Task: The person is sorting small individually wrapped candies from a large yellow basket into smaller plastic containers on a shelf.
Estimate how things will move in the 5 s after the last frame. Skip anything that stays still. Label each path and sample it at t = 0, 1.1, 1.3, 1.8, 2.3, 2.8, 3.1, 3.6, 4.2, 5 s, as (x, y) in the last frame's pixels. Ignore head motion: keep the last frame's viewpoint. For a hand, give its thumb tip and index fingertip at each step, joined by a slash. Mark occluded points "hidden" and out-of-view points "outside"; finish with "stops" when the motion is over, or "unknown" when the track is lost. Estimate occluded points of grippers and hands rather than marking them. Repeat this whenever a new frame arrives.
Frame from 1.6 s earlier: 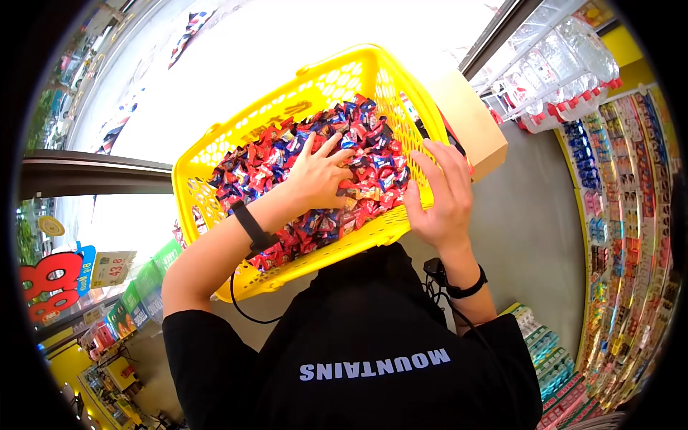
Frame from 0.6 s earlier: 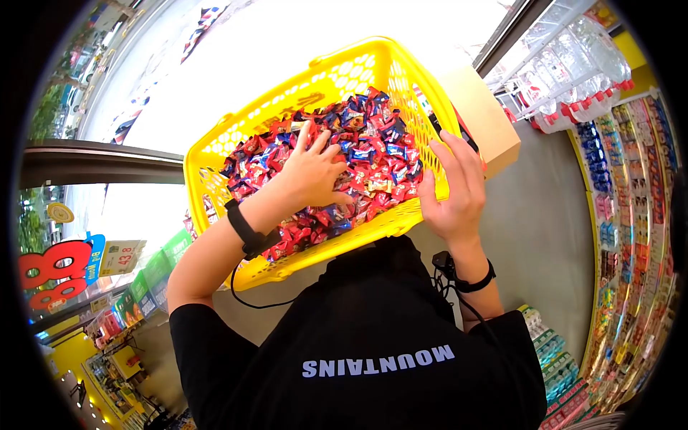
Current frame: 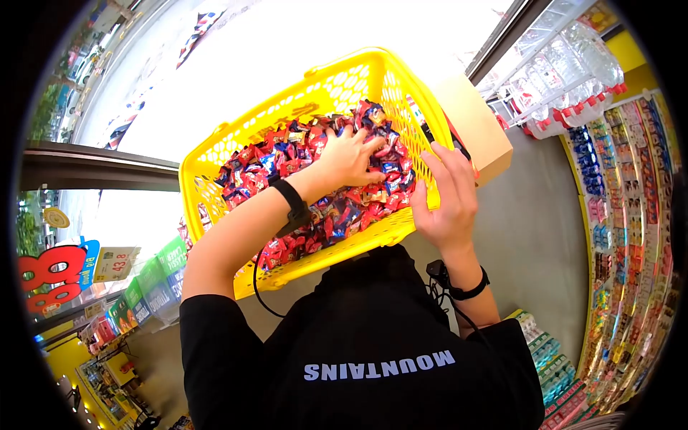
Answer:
pink wrapped candy: hidden hidden hidden hidden (350, 223) (296, 251) (284, 262) (280, 271) hidden hidden
left hand: (381, 179)/(380, 140) (379, 167)/(375, 144) (363, 149)/(359, 133) (363, 150)/(353, 145) (329, 230)/(338, 214) (290, 255)/(294, 234) (284, 267)/(279, 252) (273, 273)/(270, 266) (217, 259)/(213, 259) (218, 258)/(213, 258)
right hand: (423, 183)/(424, 154) (422, 180)/(425, 154) (421, 181)/(423, 155) (421, 181)/(423, 158) (345, 234)/(354, 209) (304, 255)/(302, 241) (293, 262)/(295, 255) (289, 268)/(288, 263) (310, 246)/(309, 236) (377, 161)/(370, 150)

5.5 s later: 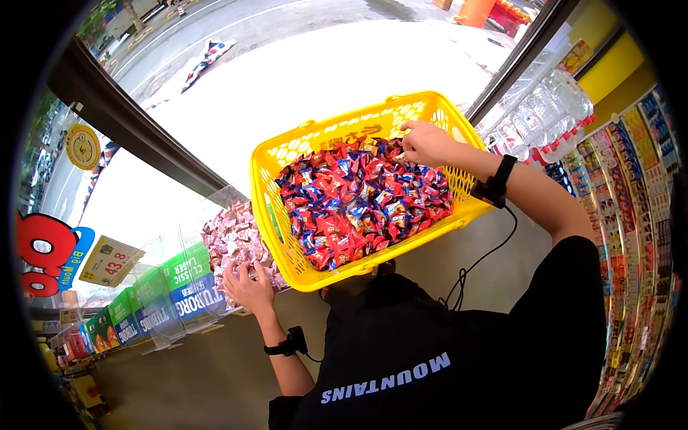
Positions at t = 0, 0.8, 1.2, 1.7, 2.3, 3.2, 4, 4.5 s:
pink and brown wrapped candy: (399, 157) (363, 236) (288, 235) hidden hidden hidden hidden hidden
pink and brown wrapped candy: hidden hidden hidden hidden hidden hidden (354, 247) (369, 245)
left hand: (254, 264)/(247, 264) (354, 245)/(348, 230) (280, 242)/(277, 242) (249, 268)/(244, 270) (309, 238)/(295, 217) (319, 234)/(303, 207) (348, 241)/(342, 235) (349, 256)/(360, 243)
right hand: (407, 157)/(414, 157) (375, 236)/(378, 227) (372, 239)/(373, 228) (372, 241)/(369, 227) (411, 182)/(398, 156) (402, 170)/(390, 140) (378, 268)/(354, 247) (376, 251)/(369, 230)

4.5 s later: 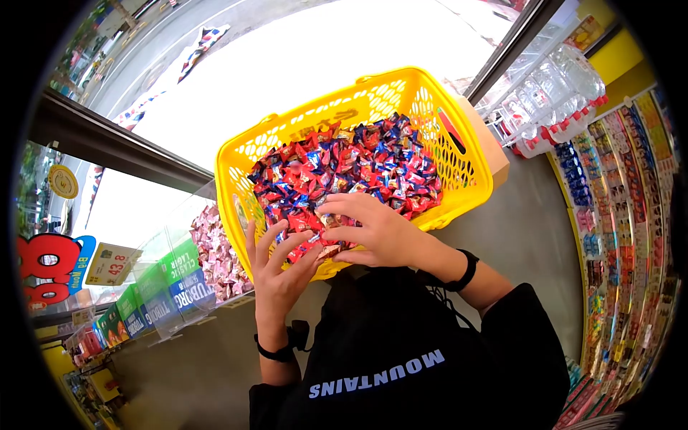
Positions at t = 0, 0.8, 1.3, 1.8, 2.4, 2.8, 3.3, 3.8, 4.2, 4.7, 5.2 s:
pink and brown wrapped candy: (330, 249) (332, 251) (225, 254) (237, 269) hidden hidden hidden hidden hidden hidden hidden
left hand: (313, 259)/(319, 248) (336, 263)/(324, 247) (233, 263)/(219, 257) (244, 265)/(232, 262) (271, 248)/(255, 223) (279, 241)/(260, 215) (279, 242)/(264, 215) (271, 239)/(265, 216) (271, 239)/(265, 216) (274, 240)/(266, 216) (277, 242)/(269, 218)
right hand: (337, 256)/(326, 235) (344, 241)/(340, 235) (339, 234)/(336, 224) (339, 232)/(333, 221) (319, 217)/(283, 200) (328, 233)/(289, 229) (338, 222)/(317, 224) (343, 202)/(318, 204) (340, 199)/(309, 203) (396, 184)/(362, 165) (413, 196)/(394, 167)

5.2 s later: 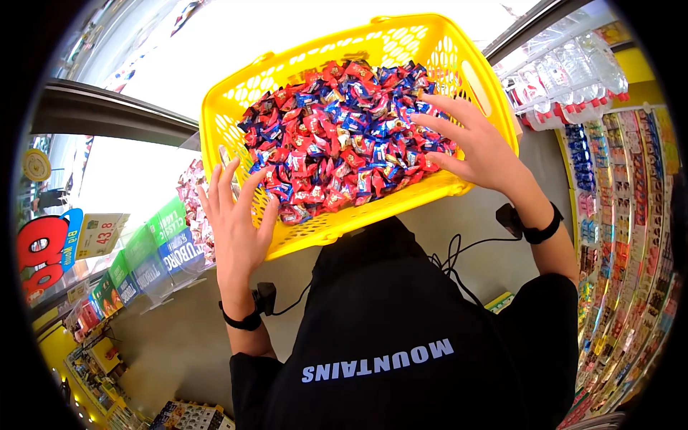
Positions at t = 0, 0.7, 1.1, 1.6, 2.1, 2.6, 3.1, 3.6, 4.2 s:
pink and brown wrapped candy: hidden (340, 145) (354, 143) (348, 215) (332, 224) (203, 208) hidden hidden hidden
left hand: (269, 201)/(260, 173) (344, 137)/(331, 131) (335, 146)/(337, 132) (335, 221)/(342, 211) (317, 229)/(321, 224) (205, 214)/(200, 216) (210, 201)/(195, 193) (198, 203)/(179, 168) (376, 181)/(387, 176)
right hand: (431, 156)/(414, 120) (440, 141)/(438, 122) (435, 146)/(438, 128) (353, 219)/(350, 202) (345, 216)/(334, 207) (341, 201)/(334, 186) (342, 196)/(335, 185) (413, 160)/(407, 143) (442, 152)/(442, 131)

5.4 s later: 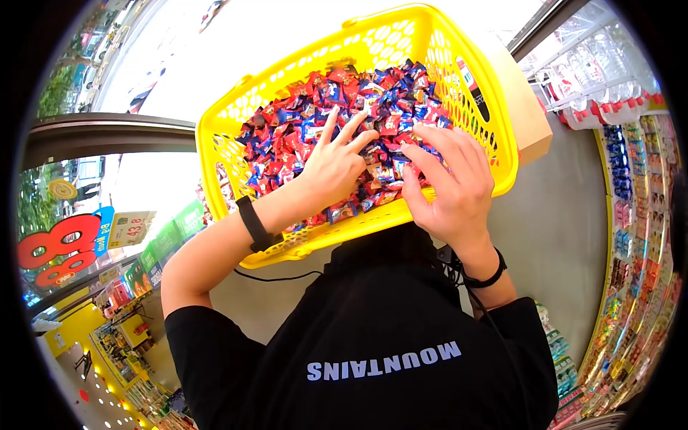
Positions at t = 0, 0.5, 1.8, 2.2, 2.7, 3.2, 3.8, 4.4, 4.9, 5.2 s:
yellow shopping basket of candies: (355, 137) (355, 137) (355, 137) (354, 137) (351, 133) (347, 143) (351, 146) (352, 144) (342, 146) (333, 143)
pink wrapped candy: hidden (310, 162) (250, 274) (225, 241) hidden hidden hidden hidden hidden hidden
left hand: (356, 181)/(357, 171) (296, 173)/(289, 161) (244, 276)/(235, 277) (228, 236)/(223, 236) (255, 233)/(241, 208) (245, 215)/(224, 195) (231, 223)/(214, 197) (262, 215)/(237, 187) (256, 218)/(238, 191) (257, 223)/(240, 199)
right hand: (413, 167)/(412, 150) (411, 168)/(409, 153) (275, 265)/(262, 261) (288, 238)/(281, 232) (287, 238)/(281, 232) (282, 238)/(280, 232) (386, 227)/(376, 213) (449, 167)/(442, 141) (445, 166)/(429, 140) (308, 167)/(271, 155)

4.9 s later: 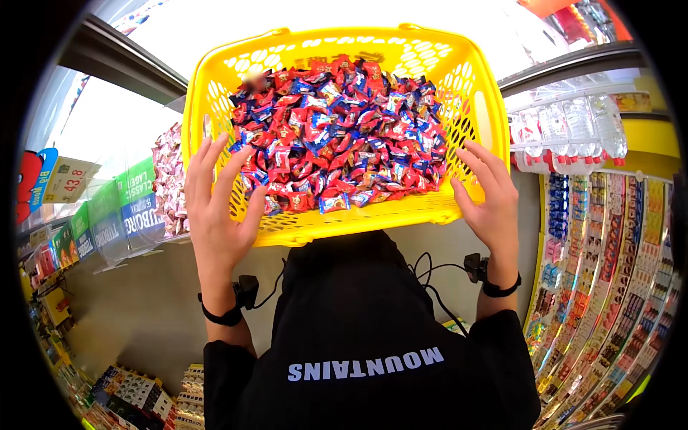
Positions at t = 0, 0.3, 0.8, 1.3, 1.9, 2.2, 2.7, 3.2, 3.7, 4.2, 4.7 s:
pink and brown wrapped candy: hidden hidden hidden hidden hidden hidden hidden hidden (302, 223) (187, 199) (188, 193)
left hand: (251, 188)/(243, 150) (253, 194)/(248, 159) (253, 194)/(249, 169) (240, 190)/(239, 167) (223, 187)/(224, 162) (226, 187)/(226, 162) (231, 187)/(225, 163) (232, 186)/(226, 163) (302, 236)/(292, 212) (185, 208)/(176, 205) (192, 193)/(189, 193)
right hand: (458, 178)/(458, 153) (402, 143)/(379, 113) (259, 139)/(240, 117) (340, 176)/(316, 151) (361, 181)/(342, 153) (352, 173)/(337, 143) (299, 141)/(303, 123) (308, 123)/(311, 116) (320, 224)/(318, 212) (339, 210)/(342, 195) (335, 206)/(336, 193)

